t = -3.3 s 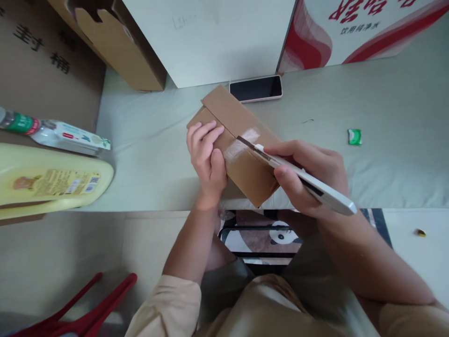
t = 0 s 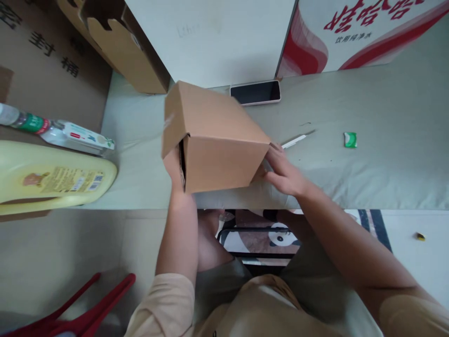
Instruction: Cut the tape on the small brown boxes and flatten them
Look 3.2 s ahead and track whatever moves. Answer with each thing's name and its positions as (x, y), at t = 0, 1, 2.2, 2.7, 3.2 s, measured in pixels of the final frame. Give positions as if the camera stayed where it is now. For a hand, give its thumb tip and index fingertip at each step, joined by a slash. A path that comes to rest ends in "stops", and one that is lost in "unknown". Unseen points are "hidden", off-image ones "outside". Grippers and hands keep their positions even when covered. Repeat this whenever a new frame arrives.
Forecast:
small brown cardboard box: (216, 139) (246, 120) (235, 150) (226, 149) (253, 165)
left hand: (181, 133)/(184, 129) (209, 150)/(207, 137) (188, 156)/(201, 163) unknown
right hand: (258, 174)/(248, 150) (263, 151)/(278, 132) (310, 142)/(299, 148) (302, 139)/(286, 141) (292, 142)/(288, 137)

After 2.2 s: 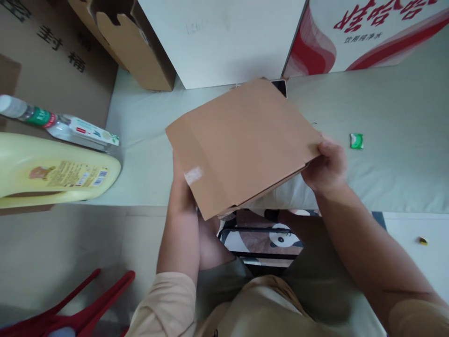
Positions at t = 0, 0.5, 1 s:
small brown cardboard box: (242, 148) (233, 148) (259, 164)
right hand: (319, 141)/(306, 148) (311, 139)/(293, 140) (300, 141)/(295, 136)

